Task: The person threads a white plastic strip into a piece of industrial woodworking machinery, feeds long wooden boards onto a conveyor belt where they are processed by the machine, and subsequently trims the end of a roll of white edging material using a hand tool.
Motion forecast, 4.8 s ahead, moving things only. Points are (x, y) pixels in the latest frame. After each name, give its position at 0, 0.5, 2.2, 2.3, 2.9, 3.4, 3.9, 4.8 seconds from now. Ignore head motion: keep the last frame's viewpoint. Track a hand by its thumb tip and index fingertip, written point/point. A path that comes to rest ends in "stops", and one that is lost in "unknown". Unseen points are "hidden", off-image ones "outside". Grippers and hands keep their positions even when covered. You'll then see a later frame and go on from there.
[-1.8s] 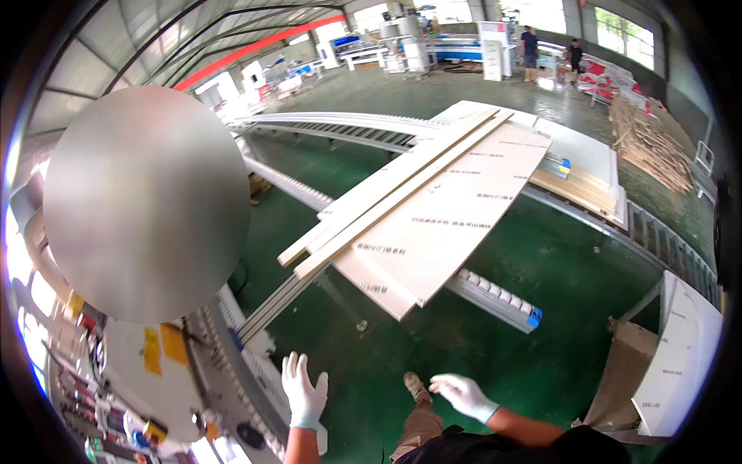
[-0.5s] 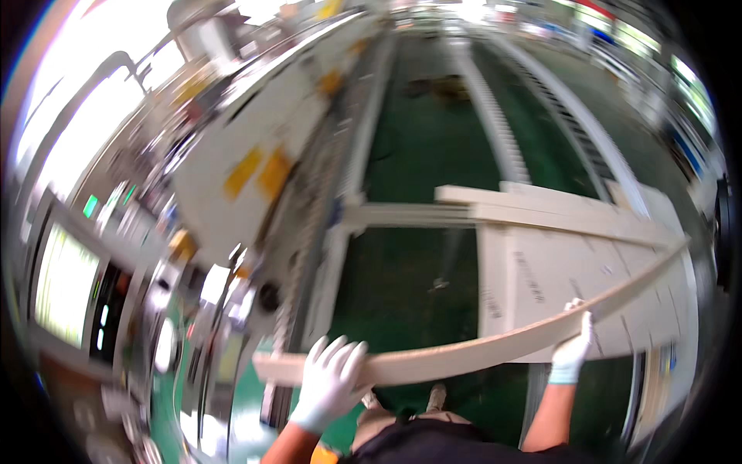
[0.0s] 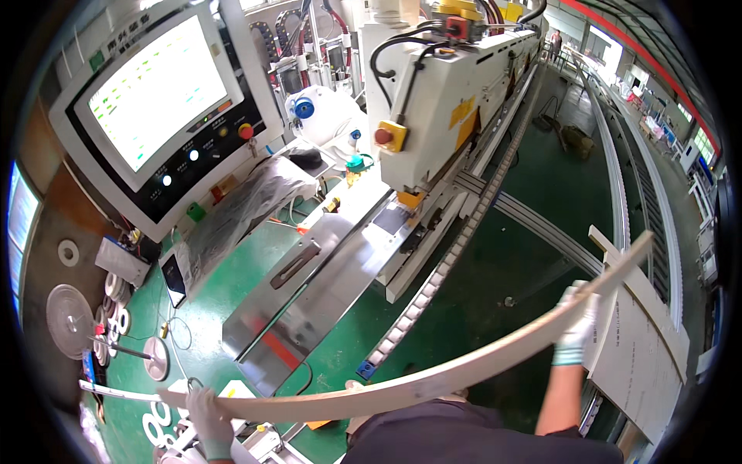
long narrow wooden board: (435, 382) (325, 346) (280, 326) (281, 321) (272, 314) (306, 266) (340, 233) (368, 204)
left hand: (225, 415)/(211, 396) (175, 458)/(165, 449) (195, 452)/(181, 437) (198, 452)/(184, 437) (234, 403)/(209, 377) (270, 362)/(245, 338) (301, 314)/(283, 295) (306, 310)/(295, 292)
right hand: (595, 294)/(585, 283) (457, 239)/(431, 242) (317, 295)/(323, 308) (324, 287)/(326, 302) (336, 284)/(341, 277) (350, 253)/(346, 250) (413, 266)/(413, 259) (413, 258)/(414, 258)

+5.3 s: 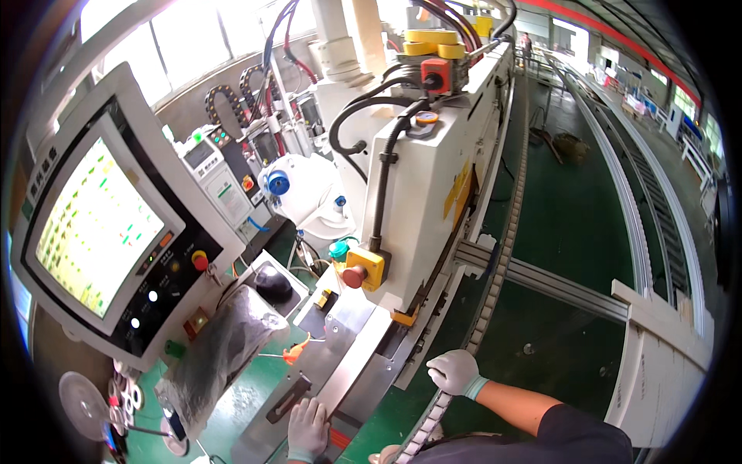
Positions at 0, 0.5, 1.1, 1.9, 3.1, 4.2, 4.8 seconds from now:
long narrow wooden board: (671, 335) (671, 335) (671, 335) (671, 335) (671, 335) (671, 335) (687, 349)
left hand: (328, 426)/(322, 407) (344, 394)/(338, 378) (343, 393)/(339, 383) (347, 392)/(341, 382) (344, 392)/(335, 379) (336, 379)/(332, 366) (498, 383)/(490, 361)

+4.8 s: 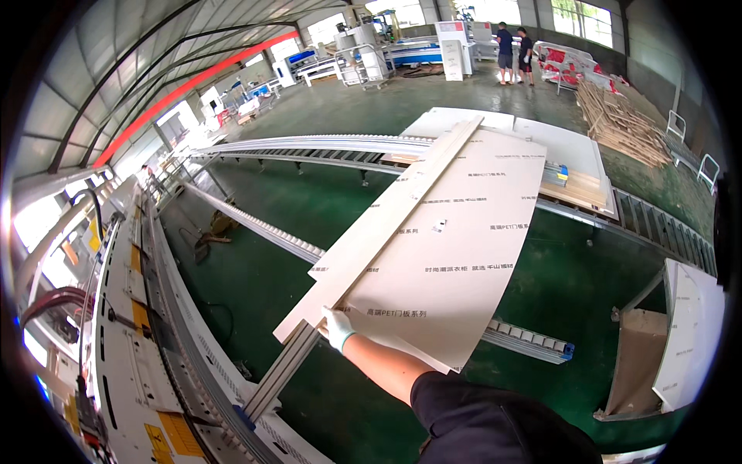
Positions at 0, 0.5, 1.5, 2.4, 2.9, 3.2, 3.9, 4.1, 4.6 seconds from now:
long narrow wooden board: (410, 200) (433, 269) outside outside hidden hidden hidden hidden hidden
left hand: outside (378, 396)/(348, 378) outside unknown
right hand: (321, 304)/(321, 306) (357, 442)/(352, 442) (390, 417)/(370, 430) outside outside outside outside outside outside

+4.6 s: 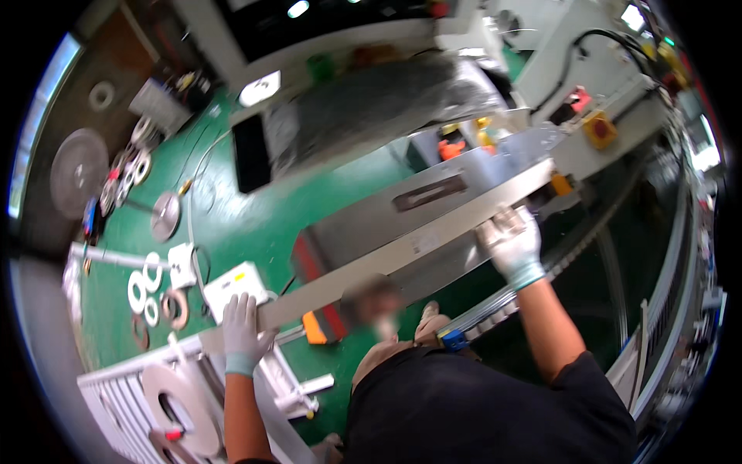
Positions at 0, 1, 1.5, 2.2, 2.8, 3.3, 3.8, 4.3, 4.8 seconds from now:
long narrow wooden board: (406, 249) (481, 192) (483, 195) (505, 187) (529, 174) hidden hidden hidden hidden
off-white edge banding roll: hidden hidden hidden hidden hidden (177, 404) (177, 404) (182, 408) (189, 416)
left hand: (273, 330)/(251, 297) (335, 287)/(339, 259) (391, 266)/(393, 246) (470, 226)/(477, 209) (519, 187)/(513, 176) (468, 303)/(464, 281) (283, 400)/(261, 399) (230, 406)/(198, 404) (246, 416)/(215, 415)
right hand: (514, 211)/(494, 207) (491, 253)/(488, 249) (516, 263)/(513, 262) (513, 275)/(513, 271) (514, 273)/(513, 268) (514, 268)/(514, 261) (444, 252)/(437, 253) (330, 295)/(328, 288) (267, 339)/(268, 339)

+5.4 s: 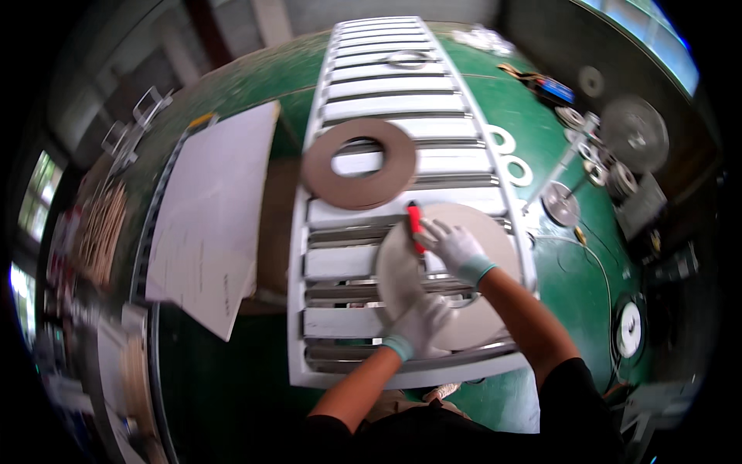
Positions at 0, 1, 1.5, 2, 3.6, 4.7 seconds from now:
off-white edge banding roll: (448, 276) (452, 263) (457, 263) (455, 266) (436, 284) (439, 287)
red and black utility knife: (415, 227) (511, 348) (499, 315) (492, 328) (489, 342) (497, 348)
left hand: (445, 352)/(447, 309) (447, 336)/(458, 305) (431, 327)/(450, 309) (424, 335)/(444, 291) (402, 355)/(422, 338) (410, 354)/(425, 342)
right hand: (442, 254)/(422, 236) (507, 332)/(506, 328) (483, 308)/(486, 312) (478, 321)/(484, 321) (480, 324)/(483, 327) (491, 331)/(492, 326)

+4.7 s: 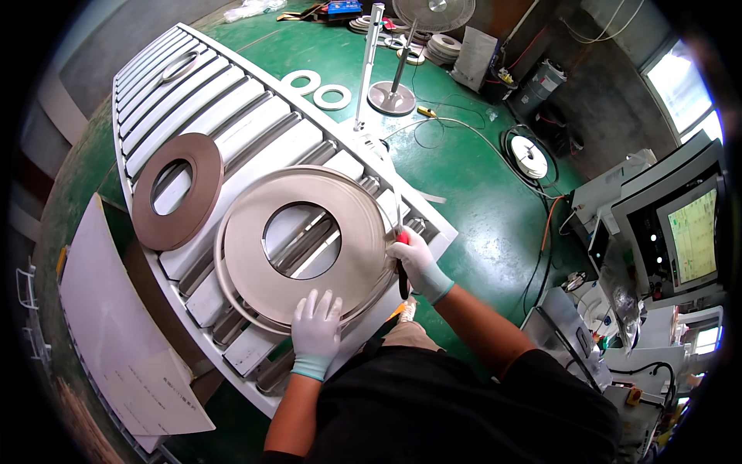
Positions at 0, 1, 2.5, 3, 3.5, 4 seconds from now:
red and black utility knife: (402, 258) (393, 267) (404, 270) (365, 276) (386, 283) (392, 295)
left hand: (337, 319)/(338, 299) (330, 324)/(328, 302) (350, 321)/(350, 307) (331, 328)/(330, 309) (334, 333)/(329, 316) (324, 331)/(319, 333)
right hand: (387, 246)/(385, 241) (370, 244)/(372, 245) (381, 240)/(382, 247) (337, 259)/(344, 254) (371, 263)/(369, 246) (371, 265)/(371, 261)

